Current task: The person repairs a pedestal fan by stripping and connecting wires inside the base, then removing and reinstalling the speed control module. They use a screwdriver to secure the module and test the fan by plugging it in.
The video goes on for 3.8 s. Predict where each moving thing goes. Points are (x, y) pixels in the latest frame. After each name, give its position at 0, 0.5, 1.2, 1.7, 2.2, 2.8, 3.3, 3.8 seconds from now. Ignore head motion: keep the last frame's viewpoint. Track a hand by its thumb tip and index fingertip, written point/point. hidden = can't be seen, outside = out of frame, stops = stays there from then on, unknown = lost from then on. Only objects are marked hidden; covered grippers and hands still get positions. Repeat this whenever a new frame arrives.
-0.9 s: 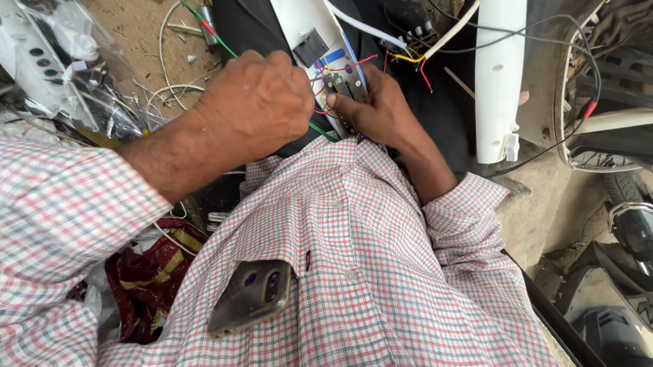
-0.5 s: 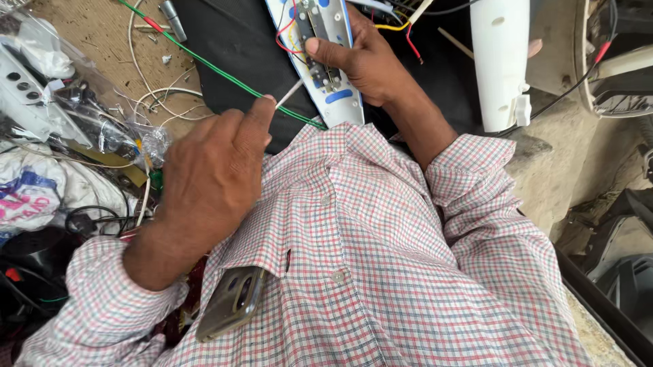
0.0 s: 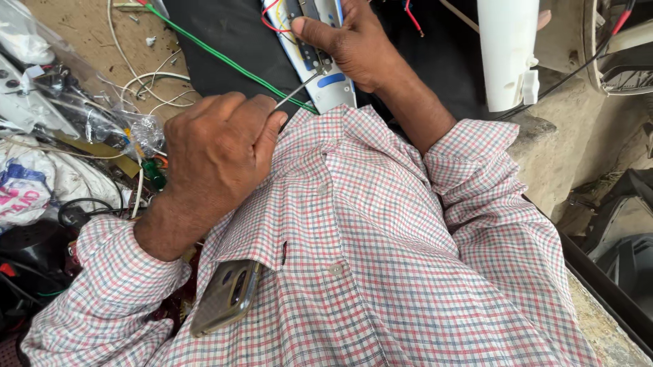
screwdriver: (286, 99) (284, 101) (298, 90) (298, 89) (275, 100) (285, 85) (277, 61) (236, 64)
white and blue fan housing with speed control switch: (309, 14) (305, 13) (303, 15) (299, 3) outside outside outside outside
left hand: (282, 119)/(268, 108) (281, 115)/(264, 113) (280, 123)/(269, 126) (276, 123)/(265, 121) (278, 116)/(267, 113) (266, 112)/(257, 108) (269, 101)/(250, 90) (218, 87)/(231, 44)
right hand: (280, 13)/(288, 1) (271, 17)/outside (268, 16)/outside (265, 11)/outside (265, 17)/outside (265, 3)/outside outside outside

